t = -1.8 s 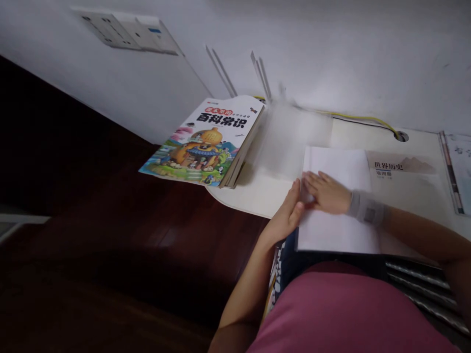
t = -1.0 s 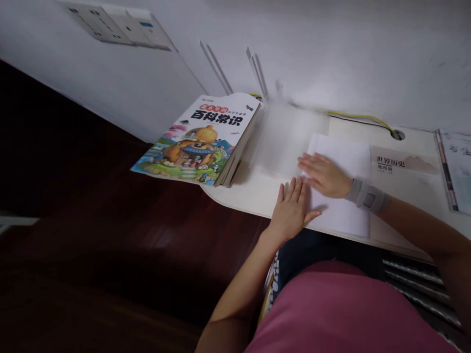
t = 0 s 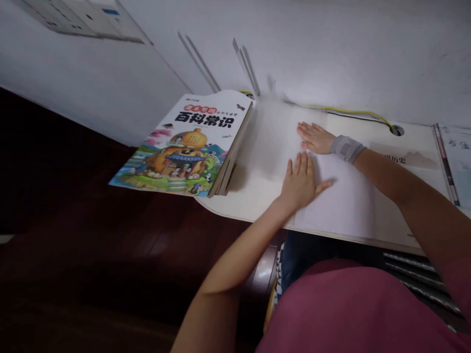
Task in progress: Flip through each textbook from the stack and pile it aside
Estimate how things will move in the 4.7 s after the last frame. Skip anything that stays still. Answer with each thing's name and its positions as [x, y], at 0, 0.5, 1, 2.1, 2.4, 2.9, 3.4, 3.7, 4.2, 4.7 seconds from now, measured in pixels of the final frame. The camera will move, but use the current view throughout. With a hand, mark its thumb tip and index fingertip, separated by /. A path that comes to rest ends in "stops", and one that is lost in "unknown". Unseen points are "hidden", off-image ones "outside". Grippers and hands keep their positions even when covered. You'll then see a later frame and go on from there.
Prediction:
pink world history textbook: [372, 194] [372, 195] [373, 195] [418, 195] [409, 195] [402, 196] [383, 191] [396, 193] [390, 190] [391, 192]
left hand: [332, 185]/[309, 160] [326, 225]/[308, 194] [303, 212]/[306, 197] [421, 188]/[401, 164] [420, 196]/[398, 170] [421, 185]/[404, 164] [408, 178]/[395, 158] [414, 212]/[413, 183] [384, 242]/[394, 216] [393, 236]/[399, 211]
right hand: [301, 145]/[296, 130] [302, 143]/[296, 129] [306, 178]/[299, 181] outside/[449, 183] [449, 195]/[434, 190] [438, 193]/[428, 184] [416, 187]/[408, 180] [408, 169]/[399, 155] [365, 170]/[355, 157] [373, 169]/[367, 155]

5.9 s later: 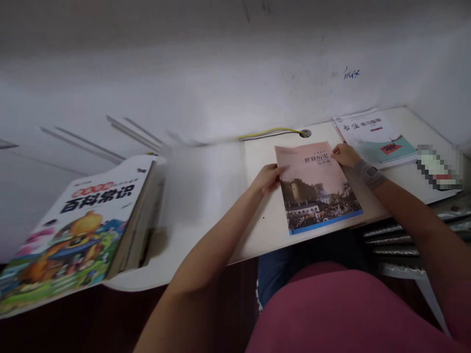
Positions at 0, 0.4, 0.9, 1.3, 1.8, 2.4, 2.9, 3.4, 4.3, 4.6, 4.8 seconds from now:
pink world history textbook: [318, 186] [315, 184] [313, 185] [311, 178] [312, 181] [313, 187] [314, 186] [313, 184] [373, 140] [369, 139] [367, 140]
left hand: [288, 167]/[287, 166] [289, 174]/[285, 167] [288, 172]/[281, 154] [343, 234]/[355, 213] [345, 234]/[355, 212] [295, 177]/[290, 166] [284, 192]/[280, 178] [297, 209]/[292, 196] [366, 149]/[365, 144] [359, 165]/[351, 151] [359, 167]/[350, 152]
right hand: [332, 155]/[332, 154] [331, 154]/[331, 150] [329, 152]/[329, 151] [288, 207]/[275, 206] [302, 157]/[296, 147] [335, 189]/[331, 174] [344, 192]/[338, 180] [353, 197]/[350, 179] [414, 151]/[410, 147] [399, 143]/[401, 143] [395, 141]/[398, 142]

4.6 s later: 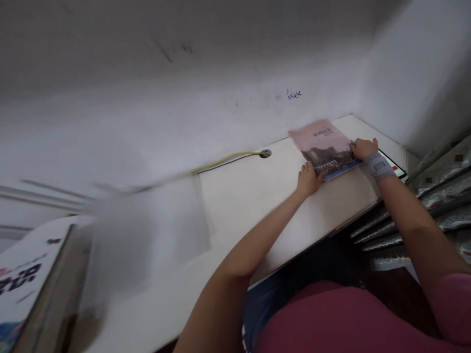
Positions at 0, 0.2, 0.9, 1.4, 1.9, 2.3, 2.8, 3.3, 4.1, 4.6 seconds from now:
clear plastic book cover sheet: [147, 241] [147, 241] [147, 241] [147, 241] [147, 241] [145, 237] [133, 240] [156, 203] [257, 223] [265, 211]
left hand: [322, 174]/[313, 162] [322, 177]/[312, 164] [300, 200]/[302, 183] [204, 243]/[190, 230] [208, 239]/[189, 228] [200, 245]/[192, 227] [151, 254]/[155, 240] [119, 297]/[88, 272] [220, 242]/[207, 222] [241, 220]/[233, 205]
right hand: [353, 146]/[356, 146] [350, 145]/[354, 145] [304, 173]/[299, 162] [278, 227]/[269, 213] [278, 227]/[270, 213] [278, 227]/[269, 214] [258, 240]/[248, 216] [290, 203]/[285, 178] [285, 226]/[274, 207] [290, 201]/[284, 188]

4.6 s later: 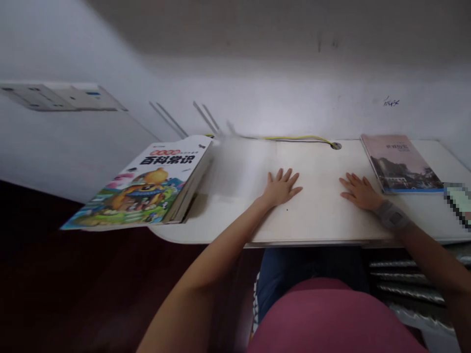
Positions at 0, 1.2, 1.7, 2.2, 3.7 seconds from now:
white encyclopedia book with cartoon cover: [149, 182] [146, 185] [235, 186] [320, 186] [346, 190]
clear plastic book cover sheet: [320, 191] [308, 193] [308, 193] [308, 193] [304, 193]
left hand: [300, 189]/[297, 175] [85, 174]/[76, 196] unknown
right hand: [343, 194]/[340, 180] [347, 216]/[341, 202] [344, 214]/[338, 201] [349, 193]/[342, 192] [364, 193]/[369, 193]

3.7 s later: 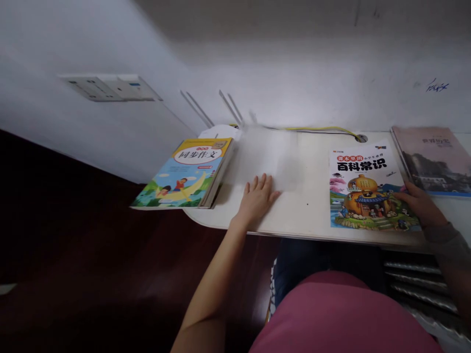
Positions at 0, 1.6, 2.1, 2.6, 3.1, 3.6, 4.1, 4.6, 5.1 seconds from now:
white encyclopedia book with cartoon cover: [370, 186] [288, 185] [292, 182] [289, 182] [292, 181] [292, 181] [294, 179] [314, 179] [315, 181]
left hand: [278, 191]/[271, 177] [266, 202]/[270, 184] [259, 201]/[262, 192] [256, 198]/[261, 190] [264, 214]/[260, 203] [261, 216]/[256, 205] [335, 228]/[326, 192] [355, 215]/[354, 198] [362, 223]/[358, 202]

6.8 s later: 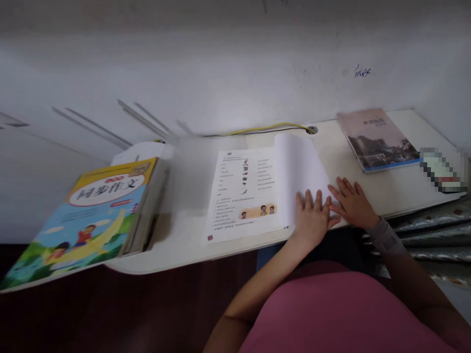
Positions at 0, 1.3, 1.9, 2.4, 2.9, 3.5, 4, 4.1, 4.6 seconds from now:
left hand: [337, 220]/[330, 198] [320, 198]/[317, 179] [314, 200]/[310, 180] [314, 204]/[310, 186] [316, 204]/[312, 186] [318, 204]/[314, 185] [321, 203]/[317, 184] stops
right hand: [330, 207]/[329, 187] [336, 195]/[336, 178] stops

